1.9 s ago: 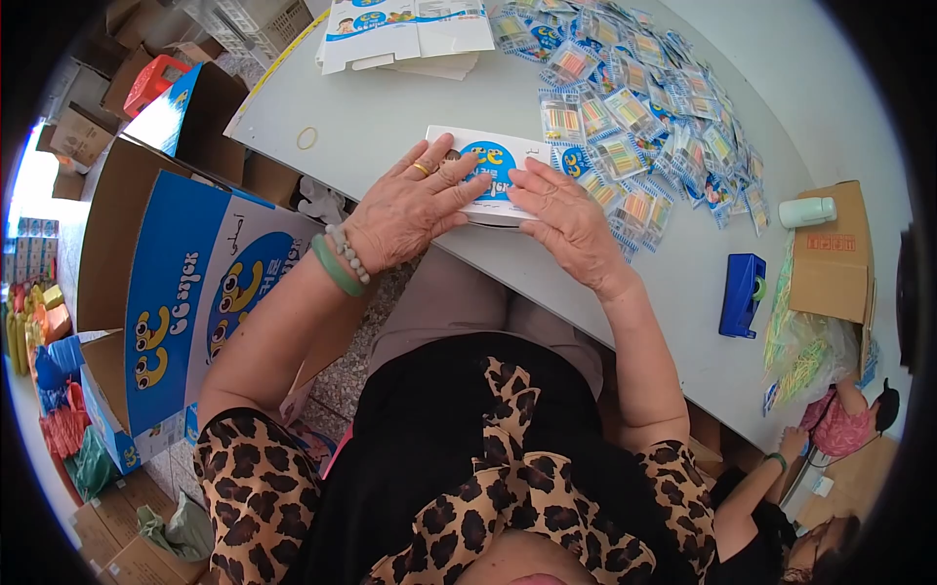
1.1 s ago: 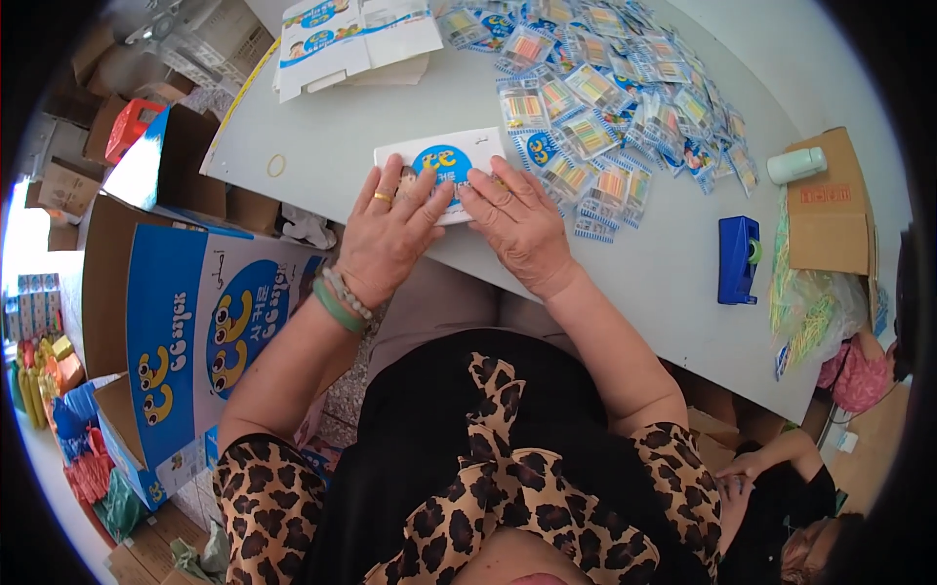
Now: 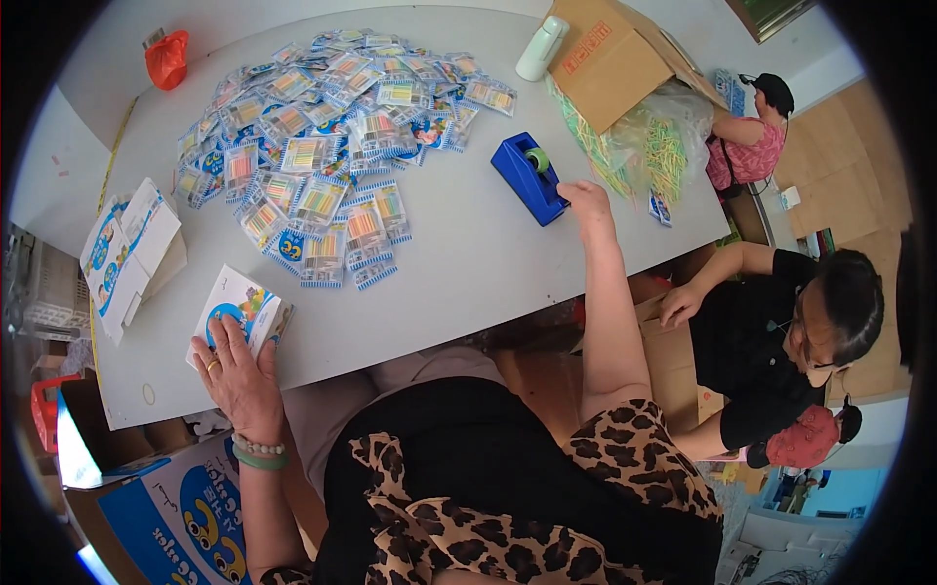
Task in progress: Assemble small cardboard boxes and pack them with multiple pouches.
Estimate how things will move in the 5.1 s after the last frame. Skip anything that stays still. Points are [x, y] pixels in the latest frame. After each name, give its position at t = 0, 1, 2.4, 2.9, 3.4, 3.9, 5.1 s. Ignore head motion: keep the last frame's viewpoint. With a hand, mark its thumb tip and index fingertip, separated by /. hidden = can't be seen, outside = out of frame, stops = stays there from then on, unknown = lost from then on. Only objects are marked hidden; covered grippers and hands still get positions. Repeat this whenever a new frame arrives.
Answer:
closed white and blue printed box: [239, 314] [238, 316] [237, 308] [251, 297] [242, 294] [74, 409] [185, 511]
left hand: [262, 345]/[223, 317] [253, 355]/[220, 322] [263, 348]/[251, 326] [286, 332]/[267, 322] [275, 296]/[225, 247] unknown
right hand: [558, 184]/[558, 191] [561, 209]/[559, 210] [274, 325]/[280, 320] [295, 313]/[296, 302] [302, 291]/[313, 292] [315, 292]/[321, 291] [329, 284]/[330, 283]

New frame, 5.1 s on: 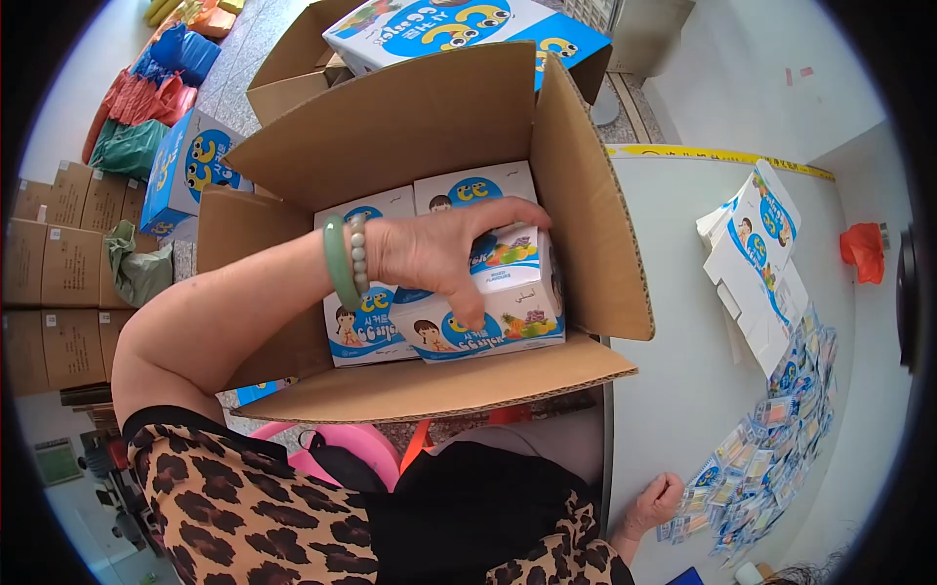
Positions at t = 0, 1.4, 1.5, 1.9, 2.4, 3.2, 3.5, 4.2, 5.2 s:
closed white and blue printed box: [483, 300] [479, 196] [479, 196] [479, 196] [479, 196] [479, 196] [479, 196] [479, 196] hidden
white and blue folding box with lid flap: [758, 278] [763, 267] [764, 264] [827, 351] [748, 539] [657, 502] [639, 503] [630, 525] [703, 491]
left hand: [474, 332]/[548, 236] [482, 255]/[506, 213] [507, 312]/[540, 242] [623, 489]/[693, 461] [687, 490]/[716, 490] [683, 445]/[689, 412] [655, 456]/[663, 424] [669, 501]/[676, 492] [663, 442]/[657, 423]
right hand: [663, 479]/[663, 477] [723, 308]/[738, 285] [728, 302]/[739, 285] [818, 415]/[813, 403] [744, 527]/[740, 510] [671, 501]/[691, 480] [655, 510]/[688, 477] [658, 518]/[663, 508] [663, 513]/[690, 506]

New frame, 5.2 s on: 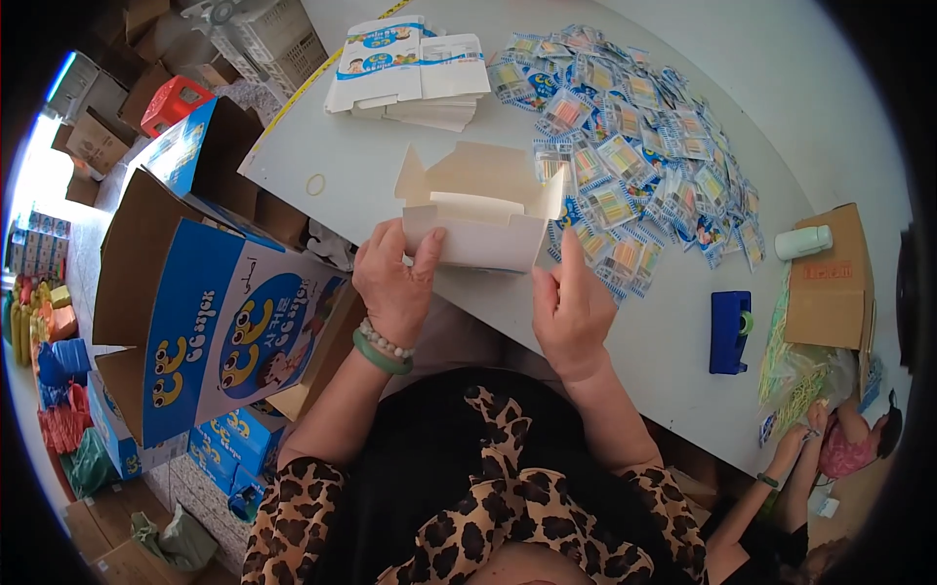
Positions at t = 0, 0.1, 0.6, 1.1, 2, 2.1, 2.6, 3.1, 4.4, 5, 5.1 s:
white and blue folding box with lid flap: [480, 212] [474, 204] [490, 201] [475, 201] [479, 212] [479, 215] [489, 243] [473, 225] [415, 147] stops
left hand: [437, 235]/[416, 230] [440, 234]/[419, 224] [467, 250]/[451, 229] [375, 221]/[381, 204] [445, 187]/[426, 161] [446, 186]/[433, 169] [440, 256]/[426, 213] [416, 289]/[404, 249] [545, 282]/[539, 261] [548, 265]/[547, 246] [547, 264]/[550, 242]
right hand: [536, 278]/[546, 243] [502, 284]/[487, 249] [551, 283]/[553, 259] [525, 205]/[527, 174] [506, 210]/[505, 157] [506, 216]/[504, 164] [557, 258]/[533, 261] [527, 274]/[534, 222] [589, 250]/[594, 218] [603, 240]/[616, 223] [606, 234]/[619, 223]

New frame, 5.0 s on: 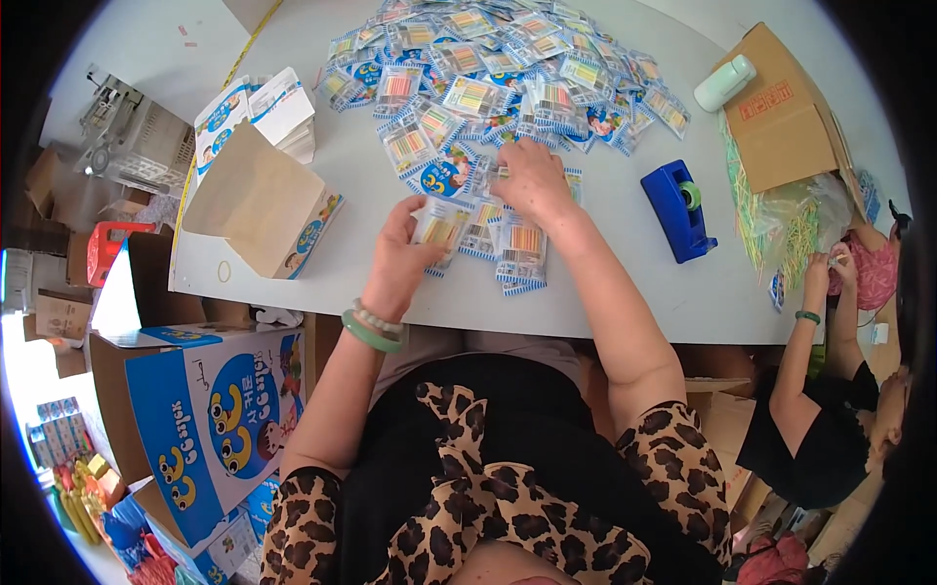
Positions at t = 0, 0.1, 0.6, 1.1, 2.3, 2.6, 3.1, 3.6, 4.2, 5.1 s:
bunch of blue-edged candy pouches: [438, 231] [425, 227] [457, 259] [454, 267] [436, 266] [439, 265] [433, 265] [390, 259] [399, 263] [402, 261]
left hand: [443, 239]/[434, 222] [437, 240]/[432, 217] [441, 240]/[455, 234] [454, 255]/[455, 235] [421, 245]/[429, 238] [417, 245]/[427, 236] [415, 245]/[424, 233] [386, 243]/[386, 232] [385, 250]/[388, 239] [389, 248]/[391, 239]
right hand: [498, 184]/[504, 162] [495, 178]/[504, 161] [465, 247]/[482, 243] [535, 249]/[561, 248] [512, 267]/[537, 241] [543, 257]/[544, 233] [526, 212]/[516, 201] [417, 253]/[413, 224] [443, 177]/[457, 168] [484, 215]/[499, 187]

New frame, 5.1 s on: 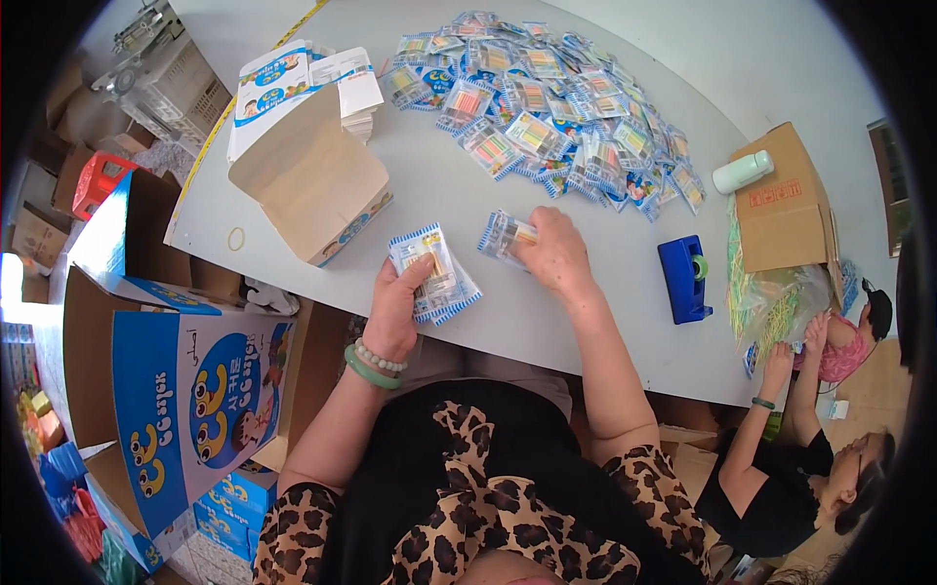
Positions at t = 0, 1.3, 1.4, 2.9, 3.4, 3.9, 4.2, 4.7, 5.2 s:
bunch of blue-edged candy pouches: [435, 273] [413, 262] [414, 261] [410, 274] [404, 272] stops
left hand: [428, 258]/[427, 249] [411, 249]/[418, 234] [411, 249]/[417, 234] [421, 265]/[420, 246] [414, 264]/[413, 244] stops
right hand: [518, 247]/[536, 224] [500, 141]/[517, 129] [492, 147]/[510, 132] [497, 231]/[508, 197] [567, 242]/[596, 229] [575, 209]/[588, 191] [585, 214]/[597, 198] [588, 252]/[613, 245] [591, 257]/[608, 248]

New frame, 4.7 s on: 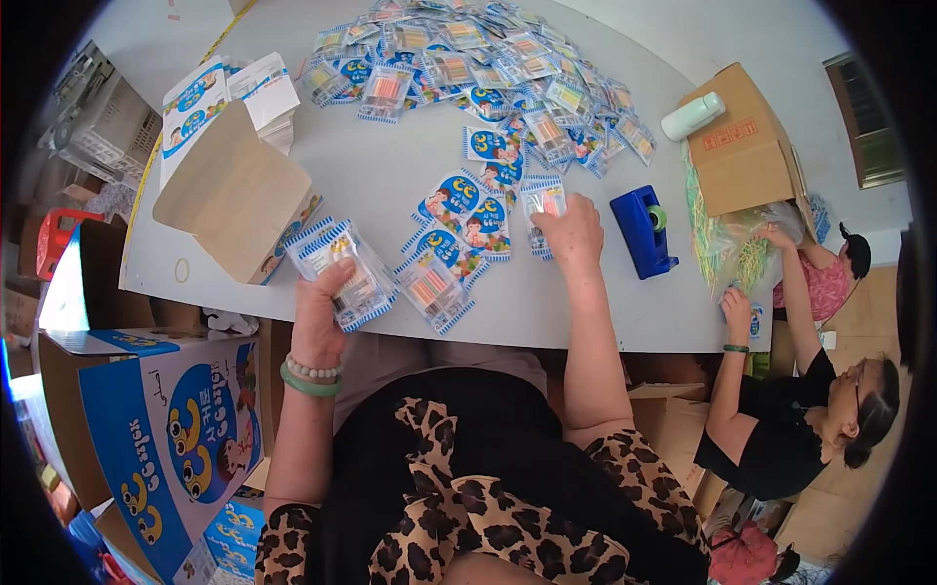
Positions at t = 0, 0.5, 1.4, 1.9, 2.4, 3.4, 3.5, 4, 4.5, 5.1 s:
white and blue folding box with lid flap: [237, 196] [237, 196] [237, 196] [237, 196] [237, 196] [237, 196] [237, 196] [260, 159] [262, 188] [252, 210]
bunch of blue-edged candy pouches: [344, 273] [343, 275] [348, 271] [349, 271] [353, 271] [405, 275] [388, 284] [237, 243] [276, 214] [285, 232]
left hand: [345, 262]/[349, 243] [349, 264]/[349, 243] [351, 261]/[352, 242] [353, 262]/[353, 242] [374, 268]/[348, 238] [409, 280]/[397, 241] [392, 282]/[391, 246] [215, 237]/[228, 207] [293, 213]/[238, 198] [307, 230]/[241, 221]
right hand: [536, 219]/[563, 208] [541, 224]/[557, 211] [435, 314]/[449, 281] [438, 276]/[459, 239] [468, 283]/[490, 244] [394, 303]/[410, 246] [382, 314]/[399, 247] [329, 205]/[314, 195] [334, 277]/[324, 272] [327, 276]/[321, 275]

